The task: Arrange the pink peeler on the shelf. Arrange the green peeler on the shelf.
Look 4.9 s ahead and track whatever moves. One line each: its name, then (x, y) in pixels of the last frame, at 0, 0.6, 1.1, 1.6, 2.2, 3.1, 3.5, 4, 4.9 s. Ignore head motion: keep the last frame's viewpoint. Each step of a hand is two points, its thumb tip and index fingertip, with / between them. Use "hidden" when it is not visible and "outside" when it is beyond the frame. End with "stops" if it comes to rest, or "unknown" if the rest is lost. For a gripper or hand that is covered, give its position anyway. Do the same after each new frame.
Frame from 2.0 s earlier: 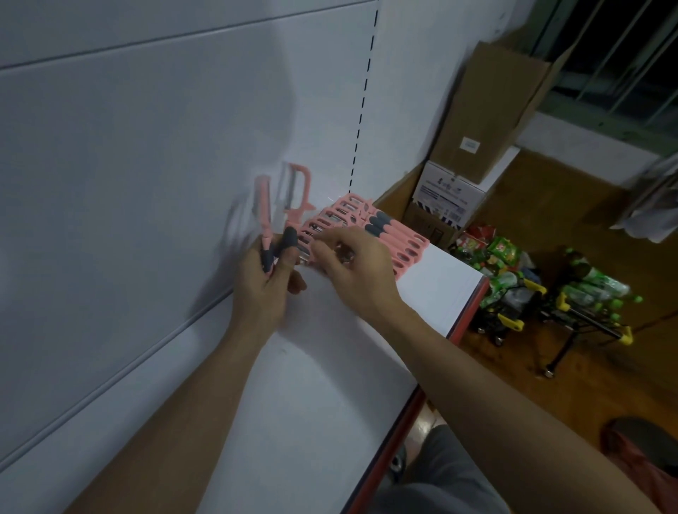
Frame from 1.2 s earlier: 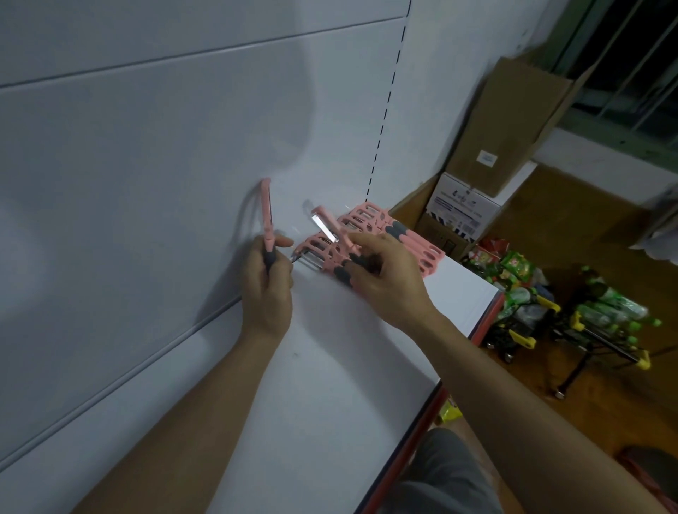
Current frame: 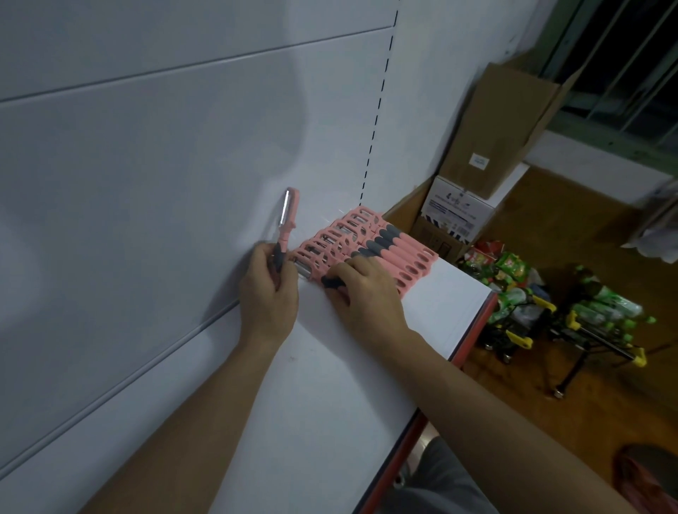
pink peeler: (281, 246) (310, 239) (317, 280) (321, 293) (325, 288) (325, 312) hidden hidden hidden
left hand: (286, 259)/(287, 260) (313, 252)/(312, 247) (269, 255)/(269, 269) (288, 293)/(291, 270) (288, 289)/(296, 275) (226, 429)/(219, 398) outside unknown
right hand: (330, 282)/(330, 274) (306, 271)/(324, 256) (332, 287)/(328, 276) (332, 297)/(326, 289) (334, 294)/(327, 286) (332, 366)/(312, 335) outside unknown

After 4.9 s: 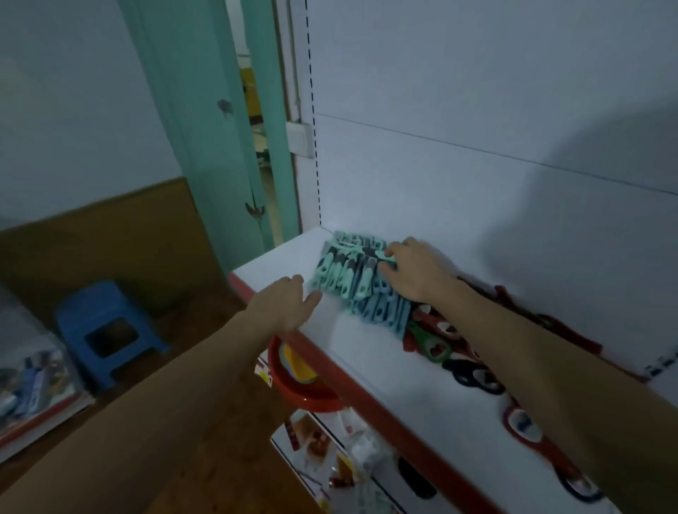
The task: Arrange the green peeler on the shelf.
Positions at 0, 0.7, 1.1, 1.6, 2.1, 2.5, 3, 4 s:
bunch of green peelers: (334, 265) (341, 263) (342, 262) (333, 256) (332, 254) (329, 234) (376, 243) outside
bunch of green peelers: (362, 269) (372, 267) (366, 264) (365, 264) (363, 256) (348, 244) (404, 262) hidden
left hand: (318, 291)/(297, 284) (349, 270)/(339, 241) (340, 272)/(345, 233) (325, 259)/(330, 229) (324, 260)/(328, 233) (324, 231)/(328, 215) (369, 247)/(379, 240) outside
right hand: (381, 260)/(390, 256) (354, 264)/(379, 261) (364, 252)/(369, 254) (358, 266)/(359, 265) (344, 260)/(349, 266) (314, 232)/(328, 231) (360, 254)/(382, 246) unknown

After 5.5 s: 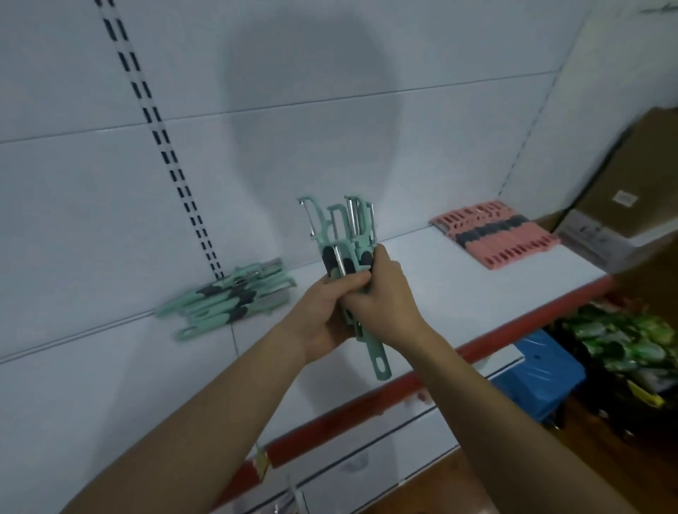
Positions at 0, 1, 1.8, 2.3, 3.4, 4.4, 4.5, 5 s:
bunch of green peelers: (350, 265) (433, 217) (409, 219) (399, 213) (405, 213) (405, 210) (403, 214) (393, 212)
green peeler: hidden (453, 251) (476, 242) (456, 229) stops
left hand: (371, 276)/(382, 269) (457, 225)/(458, 218) (420, 238)/(416, 232) (417, 228)/(412, 214) (417, 232)/(413, 217) (415, 223)/(410, 212) (413, 225)/(409, 212) (402, 226)/(398, 216)
right hand: (336, 284)/(351, 262) (428, 248)/(438, 246) (469, 250)/(468, 240) (458, 238)/(462, 227) (454, 235)/(457, 229) (460, 236)/(461, 228) (456, 239)/(457, 233) (454, 245)/(455, 239)

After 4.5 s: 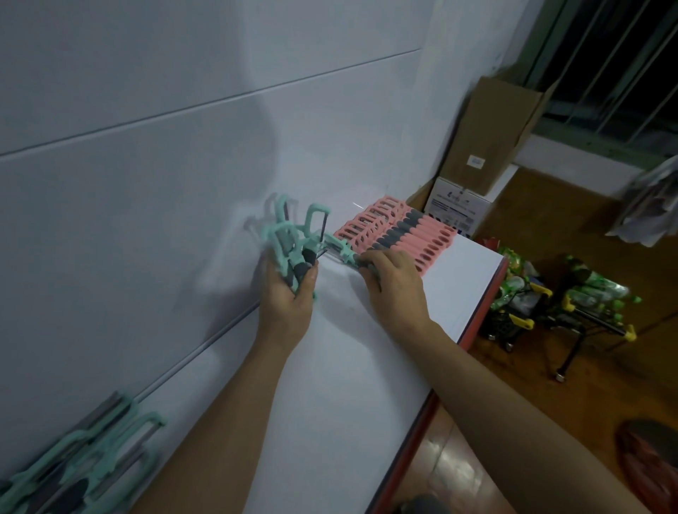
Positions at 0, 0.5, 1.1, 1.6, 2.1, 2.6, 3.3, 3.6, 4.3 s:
bunch of green peelers: (296, 256) (280, 255) (289, 264) (285, 263) (280, 256) (273, 250) (280, 259) (300, 265) (267, 261)
green peeler: hidden (295, 249) (329, 257) (326, 263) (367, 247) (351, 271) (353, 275) hidden hidden
green peeler: hidden hidden hidden hidden hidden hidden (304, 246) (327, 252) (350, 269)
left hand: (311, 268)/(302, 251) (298, 271)/(288, 257) (312, 270)/(316, 262) (313, 261)/(317, 256) (298, 266)/(307, 254) (296, 262)/(296, 251) (303, 262)/(300, 256) (320, 268)/(322, 258) (281, 258)/(276, 260)
right hand: (366, 268)/(364, 259) (364, 273)/(362, 263) (351, 268)/(356, 257) (326, 276)/(311, 262) (371, 251)/(365, 238) (359, 280)/(357, 269) (358, 281)/(359, 268) (330, 250)/(325, 259) (357, 280)/(356, 260)

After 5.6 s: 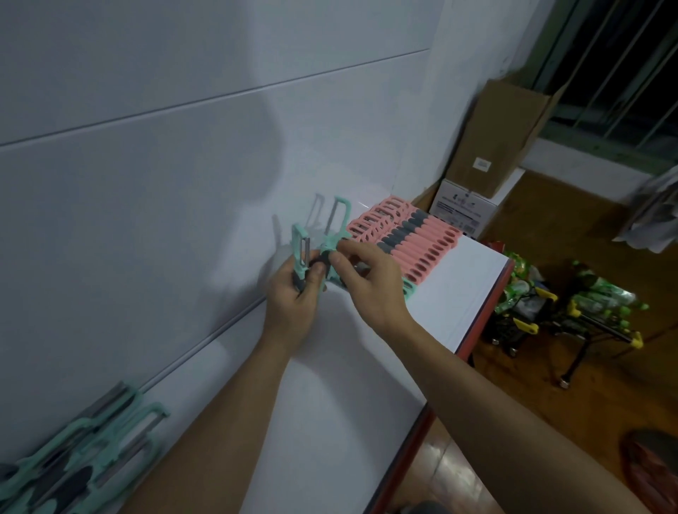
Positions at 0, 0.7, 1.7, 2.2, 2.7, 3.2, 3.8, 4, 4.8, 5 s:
bunch of green peelers: (78, 462) (78, 462) (78, 462) (78, 462) (78, 462) (78, 462) (78, 462) (78, 462) (43, 503) (45, 501)
green peeler: (327, 254) (350, 264) (345, 284) hidden hidden hidden hidden hidden (341, 285) (341, 285)
green peeler: hidden (278, 255) (306, 253) (349, 245) (337, 273) (336, 285) (337, 289) stops
left hand: (317, 264)/(324, 256) (288, 258)/(291, 261) (299, 255)/(305, 256) (323, 256)/(331, 256) (290, 299)/(296, 294) (304, 306)/(304, 294) (305, 314)/(304, 301) (283, 331)/(281, 313) outside/(59, 415) (70, 511)/(69, 412)
right hand: (334, 252)/(331, 256) (353, 273)/(353, 254) (343, 287)/(348, 277) (346, 262)/(348, 249) (346, 287)/(347, 266) (348, 296)/(347, 285) (346, 299)/(349, 292) (326, 314)/(328, 298) (154, 406)/(181, 414) (141, 426)/(157, 423)

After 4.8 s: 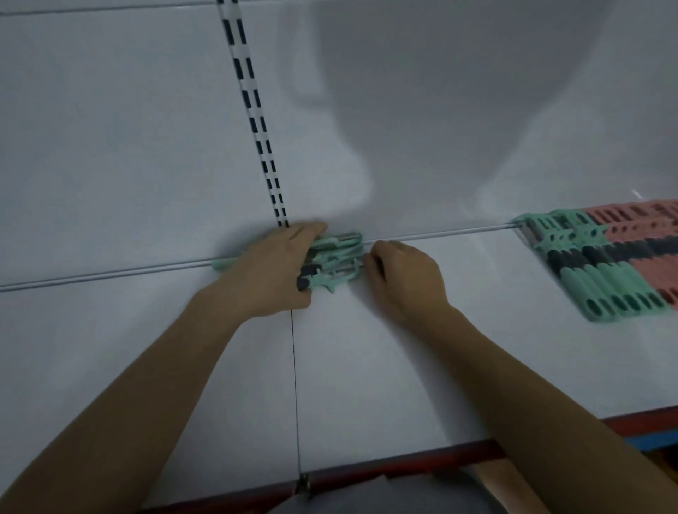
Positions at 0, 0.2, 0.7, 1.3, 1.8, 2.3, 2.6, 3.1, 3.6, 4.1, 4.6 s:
bunch of green peelers: (307, 265) (309, 265) (320, 261) (461, 200) (461, 219) (470, 223) (460, 185) (467, 193) (483, 211) (496, 220) (494, 207)
green peeler: hidden hidden hidden (509, 192) (563, 214) (548, 221) (561, 235) (555, 255) (551, 259) stops
green peeler: hidden hidden hidden hidden hidden hidden hidden hidden hidden (524, 235) (617, 251)
left hand: (309, 291)/(324, 225) (306, 284)/(329, 227) (306, 286)/(323, 241) (487, 226)/(472, 182) (489, 226)/(474, 207) (495, 232)/(490, 228) (489, 199)/(488, 203) (491, 206)/(474, 203) (492, 234)/(491, 208) (517, 250)/(514, 230) (507, 229)/(503, 216)
right hand: (371, 256)/(384, 272) (362, 262)/(367, 268) (367, 257)/(374, 265) (507, 186)/(497, 201) (577, 203)/(566, 218) (543, 237)/(556, 226) (549, 250)/(559, 232) (555, 273)/(555, 257) (552, 270)/(553, 258) (536, 235)/(523, 229) (599, 261)/(614, 228)

